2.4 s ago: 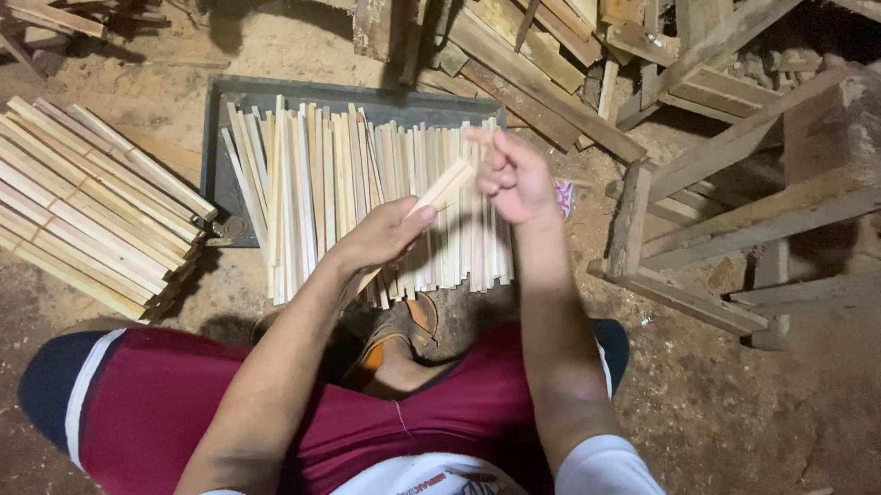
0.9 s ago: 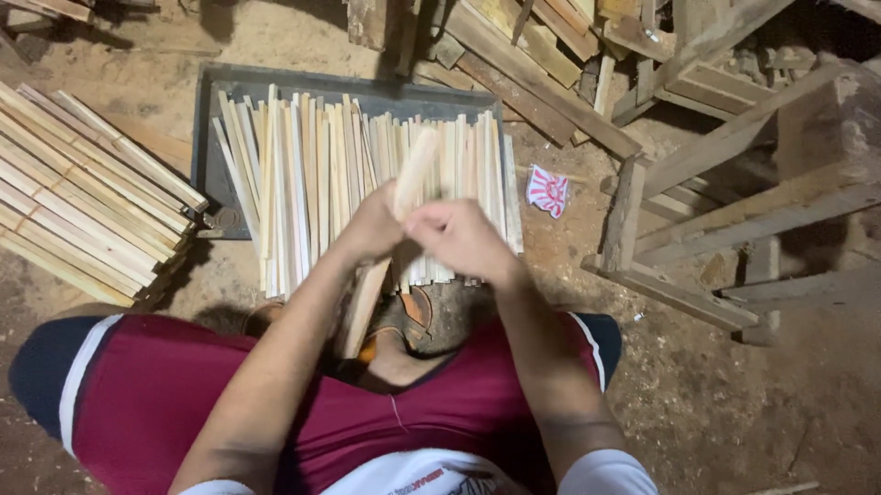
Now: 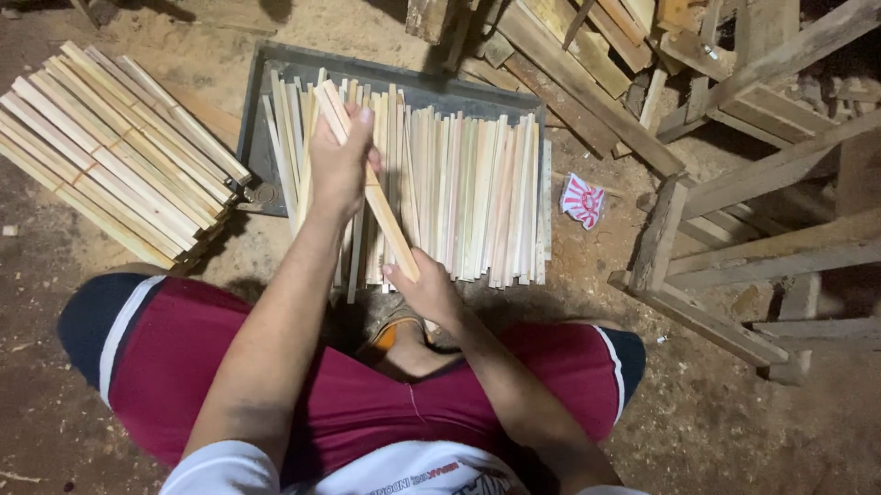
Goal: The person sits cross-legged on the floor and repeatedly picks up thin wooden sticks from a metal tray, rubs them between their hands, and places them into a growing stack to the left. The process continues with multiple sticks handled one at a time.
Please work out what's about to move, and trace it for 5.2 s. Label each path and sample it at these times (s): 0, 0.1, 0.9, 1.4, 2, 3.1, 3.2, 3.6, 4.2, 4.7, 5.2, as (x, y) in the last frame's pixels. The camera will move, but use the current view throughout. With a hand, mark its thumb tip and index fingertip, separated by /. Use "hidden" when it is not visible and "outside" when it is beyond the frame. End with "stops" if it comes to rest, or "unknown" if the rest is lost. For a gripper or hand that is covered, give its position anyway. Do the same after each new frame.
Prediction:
bundle of thin wooden sticks: (379, 203) (389, 195) (361, 175) (338, 168) (302, 188) (158, 117) (148, 110) (148, 105) (189, 120) hidden hidden
left hand: (367, 109)/(357, 110) (400, 147)/(393, 156) (368, 126)/(367, 148) (335, 128)/(351, 155) (280, 132)/(301, 149) (231, 177)/(227, 171) (221, 172)/(218, 167) (221, 166)/(213, 164) (283, 159)/(281, 150) (426, 210)/(426, 207) (437, 206)/(439, 203)
right hand: (381, 268)/(396, 271) (381, 259)/(394, 265) (388, 259)/(392, 260) (395, 236)/(381, 237) (359, 266)/(357, 260) (232, 180)/(245, 183) (219, 173)/(234, 177) (220, 164)/(234, 159) (320, 181)/(324, 173) (483, 226)/(489, 229) (457, 254)/(460, 250)

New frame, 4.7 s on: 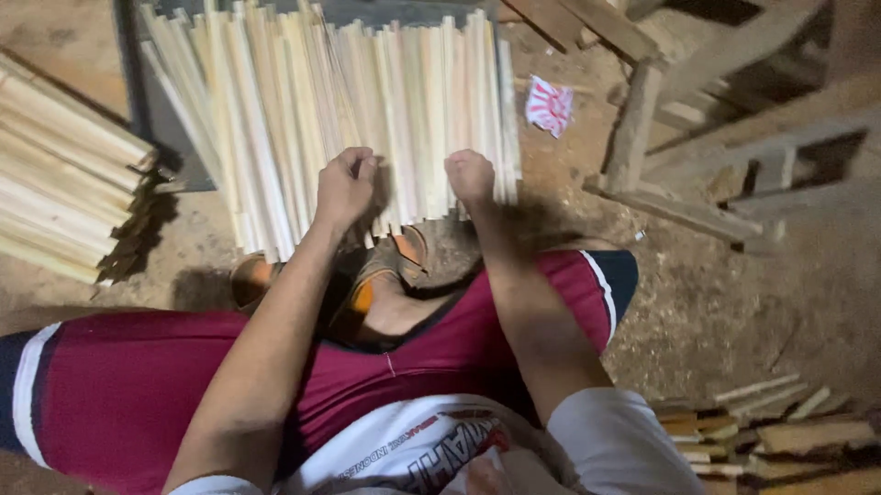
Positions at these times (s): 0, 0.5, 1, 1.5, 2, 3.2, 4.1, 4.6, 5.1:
bundle of thin wooden sticks: hidden hidden (262, 151) (289, 147) (250, 170) (270, 160) (241, 164) (288, 153) (283, 152)
left hand: (373, 158)/(373, 155) (386, 150)/(388, 145) (272, 141)/(277, 136) (279, 116)/(295, 121) (233, 133)/(247, 135) (263, 133)/(276, 139) (233, 138)/(245, 144) (257, 134)/(283, 135) (259, 133)/(283, 125)
right hand: (445, 159)/(452, 160) (420, 199)/(423, 194) (332, 205)/(344, 198) (331, 211)/(330, 203) (330, 216)/(343, 205) (336, 238)/(336, 229) (299, 223)/(313, 218) (333, 213)/(340, 204) (325, 223)/(329, 211)

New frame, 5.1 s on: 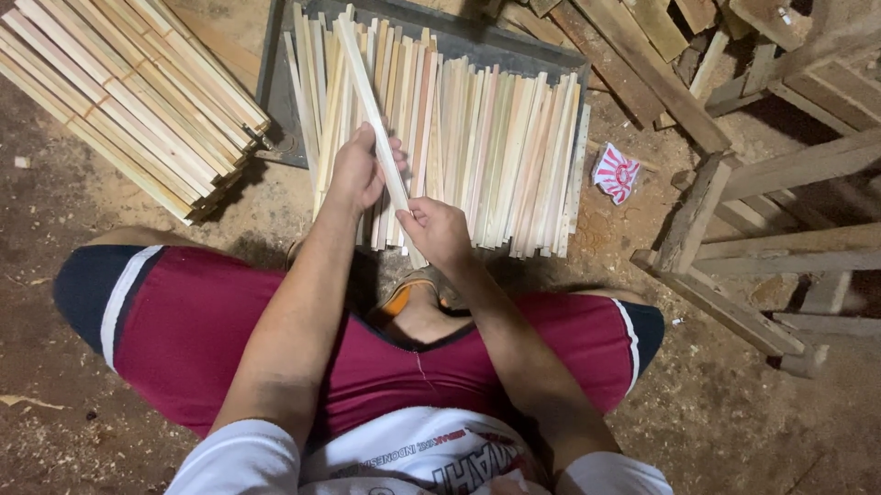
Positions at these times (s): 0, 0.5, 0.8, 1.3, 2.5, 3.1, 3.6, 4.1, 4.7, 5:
bundle of thin wooden sticks: (381, 144) (362, 139) (359, 140) (367, 143) (398, 149) (398, 139) (415, 122) (375, 96) (335, 102) (348, 104)
left hand: (367, 123)/(387, 122) (370, 119)/(376, 124) (365, 121)/(369, 128) (373, 123)/(378, 131) (400, 128)/(404, 135) (416, 125)/(415, 127) (435, 122)/(424, 120) (410, 81)/(394, 94) (333, 82)/(335, 84) (344, 84)/(344, 89)
right hand: (397, 216)/(403, 206) (412, 196)/(414, 194) (404, 205)/(419, 199) (403, 201)/(418, 197) (415, 207)/(419, 193) (405, 221)/(412, 200) (403, 180)/(400, 180) (406, 189)/(410, 168) (522, 155)/(470, 135) (490, 167)/(462, 155)

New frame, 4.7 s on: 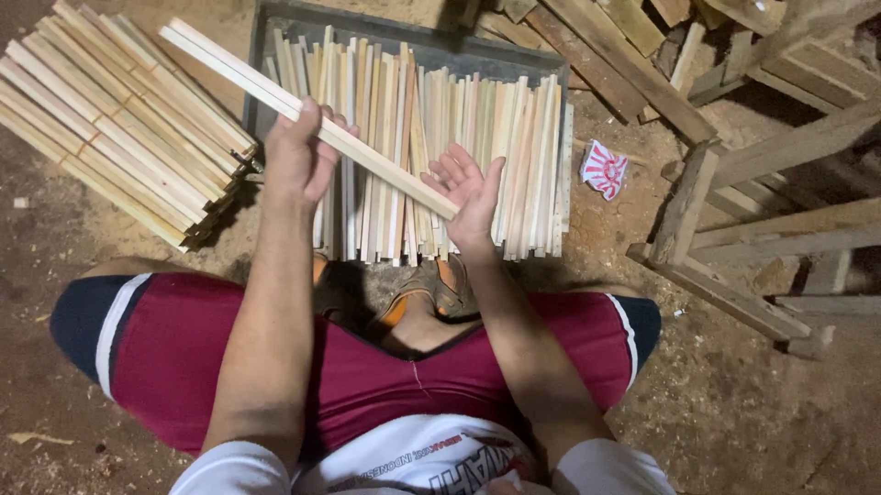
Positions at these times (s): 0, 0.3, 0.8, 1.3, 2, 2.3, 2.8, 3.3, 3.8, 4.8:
bundle of thin wooden sticks: (317, 124) (330, 124) (434, 134) (415, 104) (425, 159) (452, 171) (486, 174) (529, 217) (522, 216) (474, 204)
left hand: (313, 105)/(314, 107) (323, 106)/(324, 111) (382, 123)/(424, 162) (393, 113)/(368, 61) (417, 88)/(438, 99) (473, 101)/(478, 118) (515, 121)/(511, 133) (560, 176)/(553, 191) (553, 174)/(545, 188) (500, 163)/(506, 180)
right hand: (505, 161)/(453, 145) (476, 175)/(448, 165) (422, 135)/(433, 143) (398, 119)/(414, 136) (420, 240)/(437, 245) (431, 249)/(435, 251) (513, 198)/(506, 193) (565, 245)/(566, 241) (578, 235)/(576, 233) (516, 146)/(503, 144)

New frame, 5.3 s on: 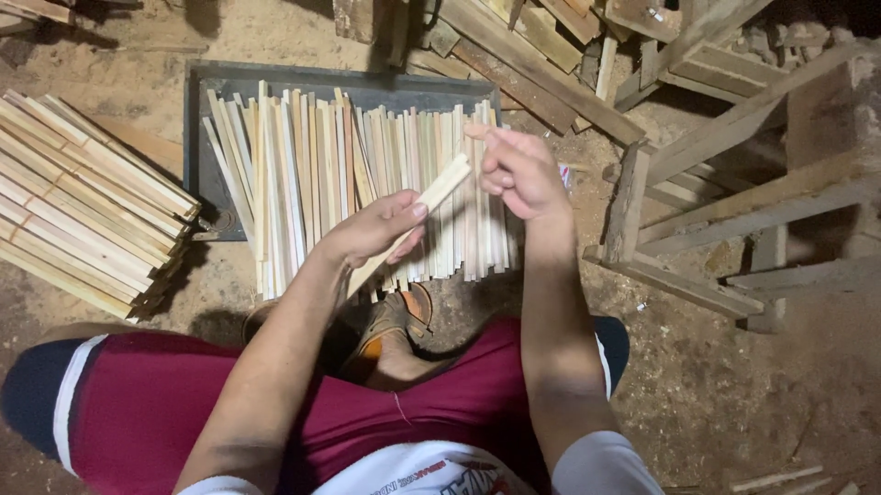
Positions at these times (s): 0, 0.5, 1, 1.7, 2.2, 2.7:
bundle of thin wooden sticks: (405, 227) (359, 230) (401, 226) (362, 203) (368, 196) (375, 193)
thin rubber band: (475, 146) (383, 229) (452, 209) hidden hidden hidden
left hand: (423, 207)/(425, 221) (370, 166)/(370, 172) (425, 229)/(421, 216) (348, 144)/(353, 139) (362, 159)/(382, 180) (394, 176)/(397, 186)
right hand: (484, 139)/(464, 134) (393, 253)/(384, 256) (489, 130)/(466, 146) (378, 231)/(384, 198) (372, 247)/(367, 245) (378, 243)/(376, 222)

